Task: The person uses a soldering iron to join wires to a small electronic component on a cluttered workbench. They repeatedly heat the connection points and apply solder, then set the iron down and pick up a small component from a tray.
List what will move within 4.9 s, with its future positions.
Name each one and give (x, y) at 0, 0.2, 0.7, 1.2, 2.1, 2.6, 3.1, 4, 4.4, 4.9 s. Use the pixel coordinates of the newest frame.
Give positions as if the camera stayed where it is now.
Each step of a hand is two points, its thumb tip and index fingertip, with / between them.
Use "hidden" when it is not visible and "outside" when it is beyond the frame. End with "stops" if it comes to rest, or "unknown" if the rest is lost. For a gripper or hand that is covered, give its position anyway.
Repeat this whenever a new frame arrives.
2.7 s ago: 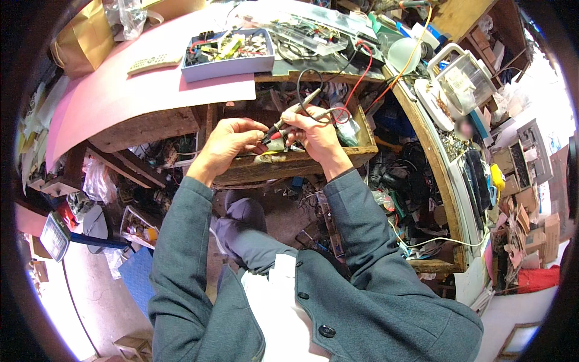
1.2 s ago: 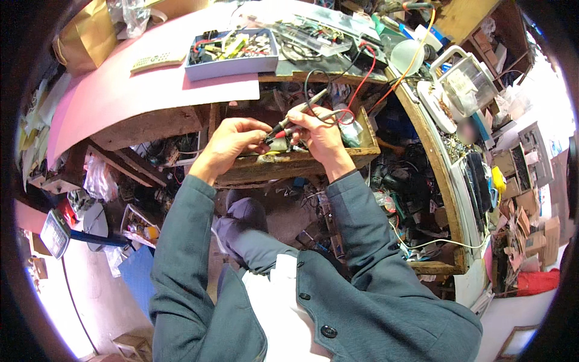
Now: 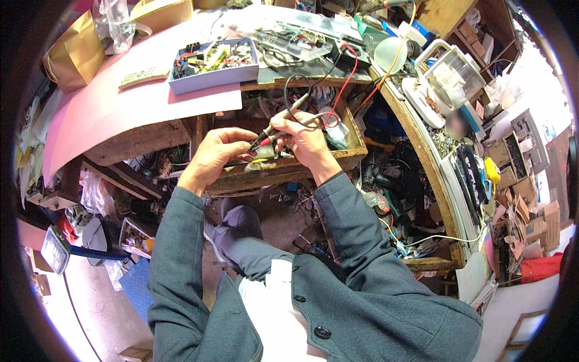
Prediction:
red and black multimeter probes: (280, 125) (280, 124) (281, 124) (281, 124) (284, 123) (283, 123) (269, 116) (233, 162) (225, 163) (221, 166)
small black electronic component: (250, 148) (251, 147) (252, 145) (252, 145) (254, 143) (248, 136) (249, 137) (216, 138) (191, 136) (231, 74)
left hand: (249, 146)/(255, 138) (249, 148)/(255, 137) (253, 153)/(257, 136) (252, 151)/(259, 137) (253, 149)/(260, 138) (249, 141)/(255, 132) (252, 143)/(251, 137) (223, 135)/(223, 137) (184, 136)/(188, 135) (234, 80)/(232, 69)
right hand: (276, 121)/(275, 122) (276, 121)/(275, 122) (276, 120)/(275, 122) (275, 120)/(275, 122) (279, 118)/(278, 120) (280, 118)/(278, 120) (262, 125)/(267, 124) (243, 168)/(246, 160) (234, 171)/(239, 165) (233, 173)/(238, 170)

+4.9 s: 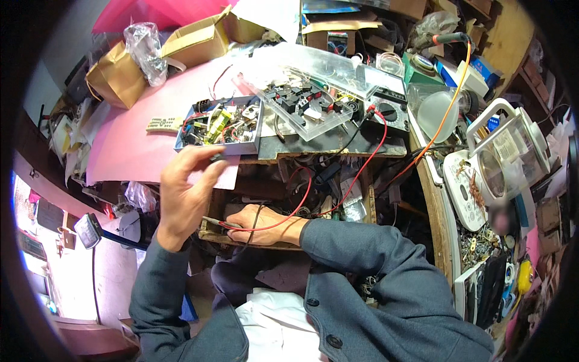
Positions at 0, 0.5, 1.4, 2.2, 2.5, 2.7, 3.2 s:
red and black multimeter probes: (224, 225) (228, 227) (238, 226) (230, 224) stops
small black electronic component: (217, 157) (314, 104) hidden hidden hidden hidden hidden
narrow yellow electronic part: (217, 126) (217, 126) (217, 126) (207, 120) (205, 108) (176, 83) (173, 127)
left hand: (219, 165)/(219, 151) (311, 113)/(314, 98) (239, 164)/(244, 151) (210, 111)/(208, 102) (199, 95)/(199, 82) (179, 90)/(181, 74) (173, 131)/(176, 114)

